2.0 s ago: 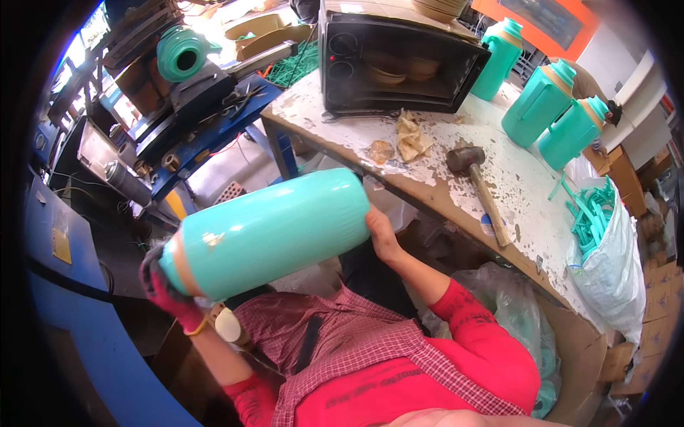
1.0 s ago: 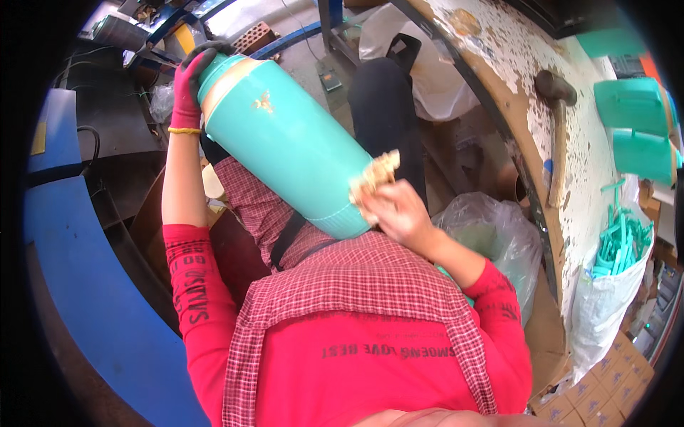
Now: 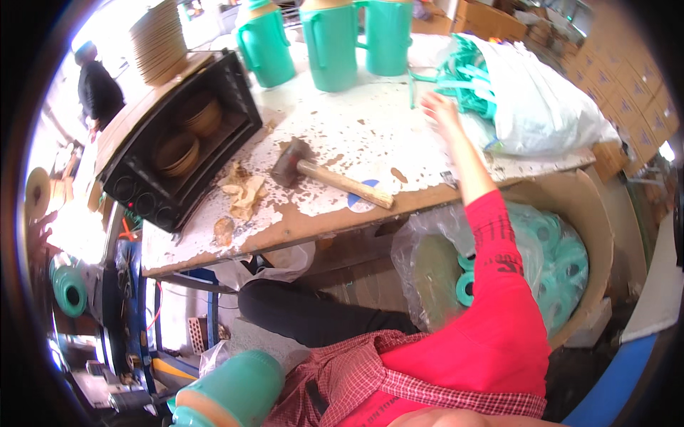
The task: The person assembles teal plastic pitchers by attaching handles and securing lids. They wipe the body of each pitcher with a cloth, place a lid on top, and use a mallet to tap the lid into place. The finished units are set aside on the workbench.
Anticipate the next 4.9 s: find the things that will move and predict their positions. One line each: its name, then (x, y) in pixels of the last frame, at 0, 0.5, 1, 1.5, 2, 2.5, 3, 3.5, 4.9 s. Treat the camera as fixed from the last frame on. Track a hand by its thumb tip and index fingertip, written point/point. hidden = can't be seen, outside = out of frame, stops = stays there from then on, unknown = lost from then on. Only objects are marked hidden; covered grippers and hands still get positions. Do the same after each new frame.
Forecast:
teal pitcher with tan collar: (230, 393) (277, 399) (293, 412) (294, 406) (288, 408) (286, 404) (220, 374) (388, 69) hidden
teal U-shaped handle: (419, 85) (410, 79) (183, 397) (215, 389) (209, 381) outside hidden (358, 48) hidden
left hand: (217, 398)/(189, 387) outside outside/(226, 389) outside/(231, 416) (255, 425)/(241, 403) (259, 422)/(238, 406) (216, 402)/(196, 386) outside outside
right hand: (425, 97)/(424, 94) (402, 99)/(404, 92) (272, 384)/(251, 384) (241, 372)/(244, 376) (244, 344)/(243, 354) (263, 351)/(256, 383) (205, 319)/(203, 313) (404, 46)/(408, 54) (235, 378)/(217, 376)

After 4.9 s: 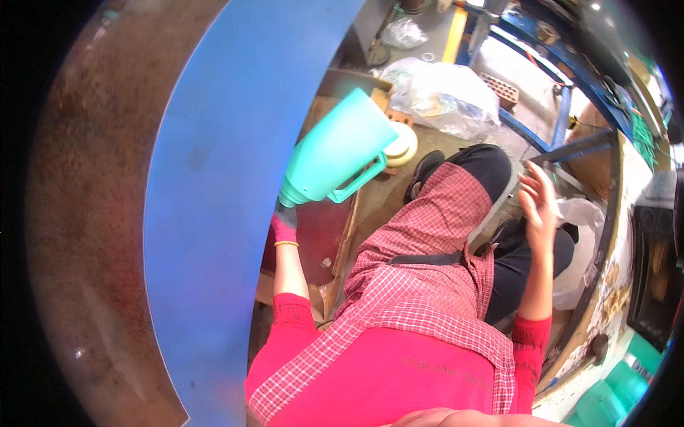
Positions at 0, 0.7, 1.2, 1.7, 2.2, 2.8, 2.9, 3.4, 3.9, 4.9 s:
plain teal pitcher body: (337, 149) (477, 177) (540, 267) (559, 264) (574, 195) (518, 194) (502, 173) (445, 142) (446, 109) (512, 153)
left hand: (272, 196)/(279, 188) (372, 140)/(323, 17) (539, 246)/(559, 243) (522, 280)/(548, 281) (484, 142)/(489, 111) (468, 88)/(477, 80) (461, 69)/(466, 50) (377, 44)/(360, 9) (328, 112)/outside (509, 198)/(535, 122)
right hand: (522, 190)/(530, 165) (507, 244)/(503, 229) (508, 274)/(584, 207) (562, 277)/(586, 215) (593, 268)/(594, 270) (503, 179)/(495, 167) (486, 200)/(477, 187) (649, 168)/(645, 161) (541, 269)/(545, 266) (554, 229)/(562, 196)

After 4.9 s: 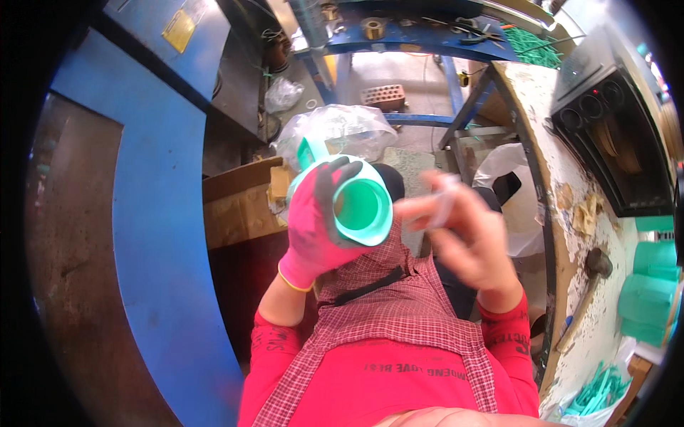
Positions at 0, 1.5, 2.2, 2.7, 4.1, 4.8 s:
crumpled beige cloth: (586, 215) (559, 206) (460, 137) (458, 209) (578, 193) (578, 193)
plain teal pitcher body: (347, 194) (448, 235) (431, 226) (426, 232) (533, 77) outside
teal pitcher with gold emblem: outside outside hidden hidden outside (381, 157)
left hand: (380, 224)/(342, 160) (431, 149)/(444, 122) (421, 156)/(442, 137) (422, 153)/(440, 147) outside (262, 185)/(251, 137)
right hand: (431, 227)/(418, 196) (585, 212)/(575, 202) (463, 151)/(463, 139) (443, 232)/(444, 220) (531, 171)/(556, 148) outside

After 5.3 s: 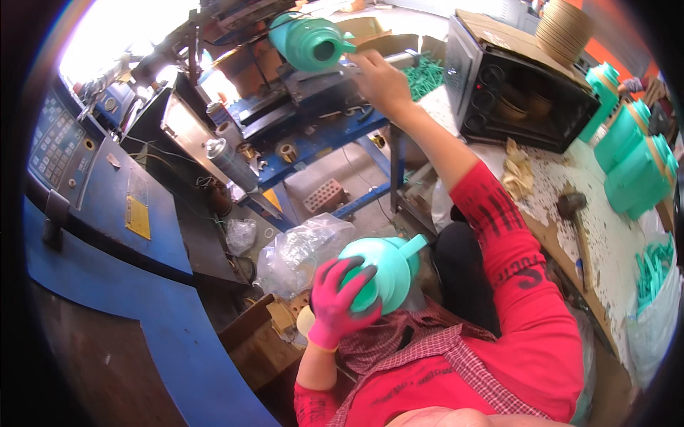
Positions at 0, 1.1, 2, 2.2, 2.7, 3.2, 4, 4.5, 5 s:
tan collar ring: hidden (524, 125) hidden hidden hidden hidden hidden (410, 304) (410, 304)
cream round pressing cap: (306, 320) (306, 320) (398, 281) (401, 287) (409, 276) (415, 278) (420, 283) (321, 293) (319, 326)
wooden-handled mallet: (577, 226) hidden (581, 204) (591, 182) (455, 224) (432, 302) (464, 279) (584, 210) (602, 224)
left hand: (373, 297)/(370, 271) (297, 322)/(277, 313) (388, 308)/(384, 264) (408, 318)/(421, 269) (403, 307)/(381, 263) (409, 309)/(387, 263) (413, 314)/(392, 264) (334, 313)/(294, 288) (294, 295)/(284, 279)
right hand: (350, 80)/(354, 64) (534, 126)/(531, 122) (577, 212)/(582, 199) (593, 189)/(590, 188) (428, 279)/(439, 264) (454, 296)/(454, 282) (479, 290)/(480, 282) (590, 227)/(596, 214) (559, 369)/(558, 364)

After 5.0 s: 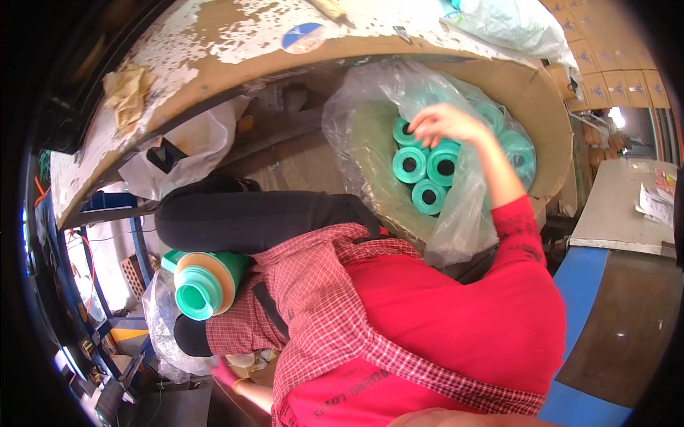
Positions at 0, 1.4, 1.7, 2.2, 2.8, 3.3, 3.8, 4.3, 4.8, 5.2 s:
teal pitcher with gold emblem: (208, 281) (157, 263) (153, 258) (156, 261) (172, 315) (154, 312) (174, 238) (162, 319) (152, 272) (186, 312)
tan collar ring: (221, 275) hidden (179, 376) (195, 372) (192, 384) (153, 385) (92, 256) (128, 348) (105, 293) (184, 310)
teal round screw base: hidden (107, 197) (114, 167) (119, 176) (138, 220) (157, 221) (273, 240) (225, 282) stops
left hand: (218, 354)/(204, 356) (178, 363)/(170, 337) (190, 382)/(170, 373) (181, 383)/(164, 367) outside outside (67, 290)/(61, 272) (94, 376)/(82, 363) (73, 325)/(58, 315) (163, 366)/(114, 367)
right hand: (422, 131)/(416, 127) (168, 232)/(99, 177) (157, 206)/(111, 140) (155, 196)/(118, 147) (118, 203)/(118, 184) (143, 187)/(146, 208) (233, 188)/(233, 218) outside outside outside

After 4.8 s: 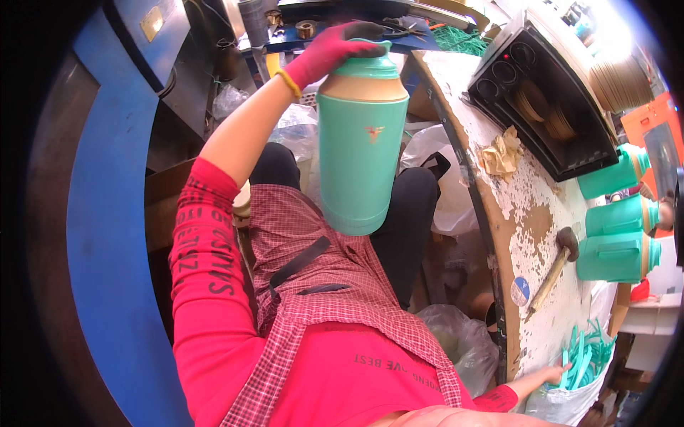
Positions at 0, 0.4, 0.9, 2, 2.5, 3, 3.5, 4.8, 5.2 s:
teal pitcher with gold emblem: (360, 144) (359, 177) (360, 253) (350, 253) (344, 248) (521, 157) (606, 290) hidden hidden
tan collar ring: (362, 89) (362, 177) (370, 252) (346, 240) (353, 240) (516, 146) (633, 289) hidden hidden
teal round screw base: (354, 222) (385, 236) (413, 232) hidden hidden (417, 214) (566, 291) hidden hidden
teal U-shaped handle: hidden hidden (604, 259) (380, 156) (361, 143) (445, 204) (613, 264) hidden hidden
plain teal pitcher body: hidden hidden hidden hidden hidden hidden hidden (162, 269) (189, 270)
left hand: (375, 50)/(380, 31) (334, 146)/(347, 86) (290, 236)/(308, 184) (323, 211)/(345, 191) (305, 211)/(312, 184) (326, 142)/(340, 141) (302, 159)/(314, 147) (235, 290)/(220, 288) (214, 258)/(213, 257)
right hand: (572, 366)/(569, 362) (576, 346)/(568, 353) (588, 289)/(595, 275) (429, 222)/(407, 200) (423, 192)/(391, 185) (570, 231)/(554, 210) (615, 298)/(611, 302) (396, 174)/(396, 170) (391, 176)/(391, 172)

